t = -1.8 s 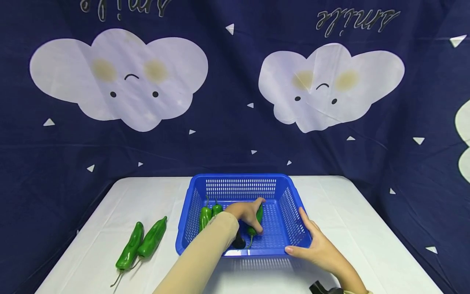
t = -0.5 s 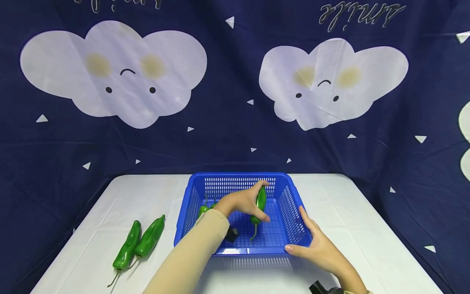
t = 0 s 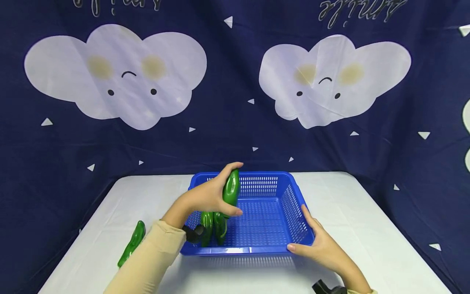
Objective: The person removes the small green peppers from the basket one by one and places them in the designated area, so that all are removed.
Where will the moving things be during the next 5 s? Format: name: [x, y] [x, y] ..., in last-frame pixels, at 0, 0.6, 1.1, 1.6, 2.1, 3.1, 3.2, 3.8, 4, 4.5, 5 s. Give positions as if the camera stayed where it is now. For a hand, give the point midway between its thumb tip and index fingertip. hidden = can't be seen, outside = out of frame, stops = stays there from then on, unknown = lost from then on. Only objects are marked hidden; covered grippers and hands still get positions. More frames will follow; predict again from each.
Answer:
green pepper: [231, 193] [156, 208] [144, 227] [150, 243] stops
green pepper: [220, 226] [220, 226] [220, 226] [220, 226] [220, 226] [220, 226] [220, 226] [234, 231] stops
left hand: [243, 188] [164, 198] [155, 221] [167, 224] [181, 192] [228, 206] [228, 208] [235, 217] [235, 220] stops

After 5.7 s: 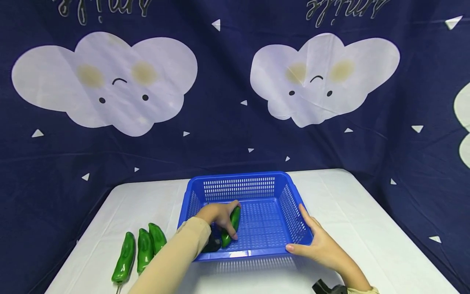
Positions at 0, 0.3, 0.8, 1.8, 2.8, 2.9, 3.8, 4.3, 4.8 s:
green pepper: [232, 225] [240, 221] [248, 216] [246, 217] [245, 218] [245, 218] [249, 208] [227, 199] [185, 204]
left hand: [240, 223] [248, 218] [256, 212] [255, 213] [254, 214] [254, 214] [260, 204] [239, 194] [194, 192]

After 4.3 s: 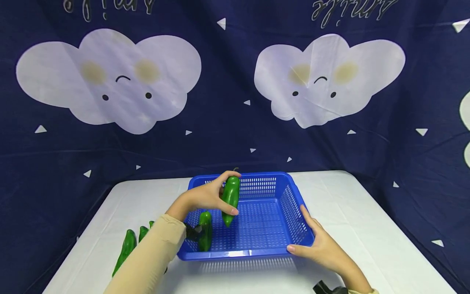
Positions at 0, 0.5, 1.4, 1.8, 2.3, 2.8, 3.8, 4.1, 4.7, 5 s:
green pepper: [231, 199] [193, 209] [143, 240] [147, 249] [151, 246] stops
green pepper: [206, 230] [206, 230] [206, 230] [206, 230] [206, 230] [206, 230] [205, 233] [208, 234] [214, 233] [223, 232]
left hand: [241, 194] [196, 192] [153, 226] [157, 233] [163, 220] [200, 197] [217, 215] [219, 223] [225, 228] [234, 230]

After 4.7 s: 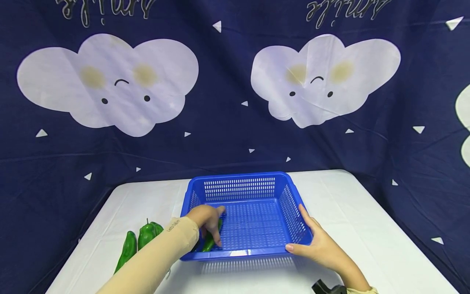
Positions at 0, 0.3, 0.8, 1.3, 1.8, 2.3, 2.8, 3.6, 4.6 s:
green pepper: [213, 234] [223, 233] [236, 231] [243, 228] [249, 226] [250, 226] [253, 218] [219, 200] [149, 224]
left hand: [225, 229] [233, 231] [245, 230] [252, 227] [258, 221] [258, 220] [263, 211] [227, 190] [155, 211]

